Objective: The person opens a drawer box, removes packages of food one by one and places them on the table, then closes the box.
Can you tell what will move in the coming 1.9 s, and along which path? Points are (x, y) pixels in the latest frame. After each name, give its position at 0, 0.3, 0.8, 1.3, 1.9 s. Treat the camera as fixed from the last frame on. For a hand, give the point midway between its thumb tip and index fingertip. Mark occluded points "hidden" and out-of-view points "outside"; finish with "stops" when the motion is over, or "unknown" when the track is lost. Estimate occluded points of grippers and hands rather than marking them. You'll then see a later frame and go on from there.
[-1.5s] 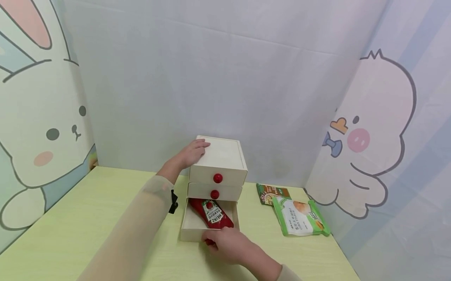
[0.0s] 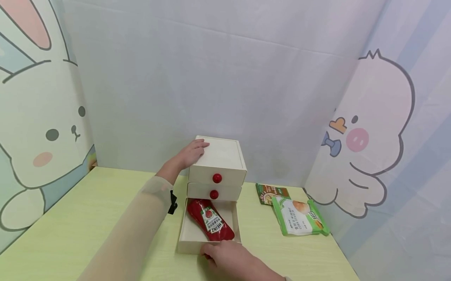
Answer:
right hand: (201, 267) (201, 272) (201, 277) stops

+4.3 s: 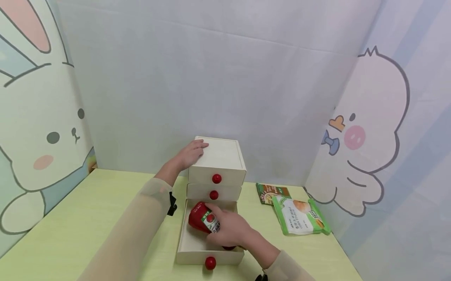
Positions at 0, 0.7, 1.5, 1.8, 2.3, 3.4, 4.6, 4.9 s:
red Heinz ketchup pouch: (210, 223) (231, 221) (271, 190) (271, 185) (259, 190) (251, 196) stops
right hand: (205, 224) (232, 224) (272, 191) (271, 183) (260, 190) (253, 196) (220, 221) (209, 241)

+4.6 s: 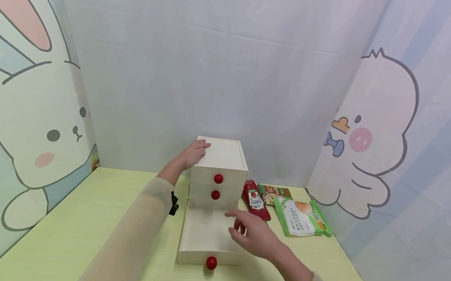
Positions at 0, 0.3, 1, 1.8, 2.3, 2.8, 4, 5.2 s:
white bottom drawer with red knob: (211, 237) (211, 237) (211, 237) (211, 236) (211, 235) (212, 235) (211, 227) (211, 216)
right hand: (226, 227) (216, 249) outside (204, 277) (204, 275) (207, 274) (208, 257) (208, 235)

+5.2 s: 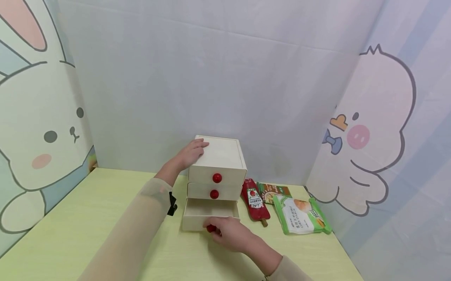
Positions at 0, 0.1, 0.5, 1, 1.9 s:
white bottom drawer with red knob: (210, 215) (210, 216) (210, 214) (209, 210) (207, 206)
right hand: (206, 234) (206, 234) (206, 231) (206, 225) (207, 216)

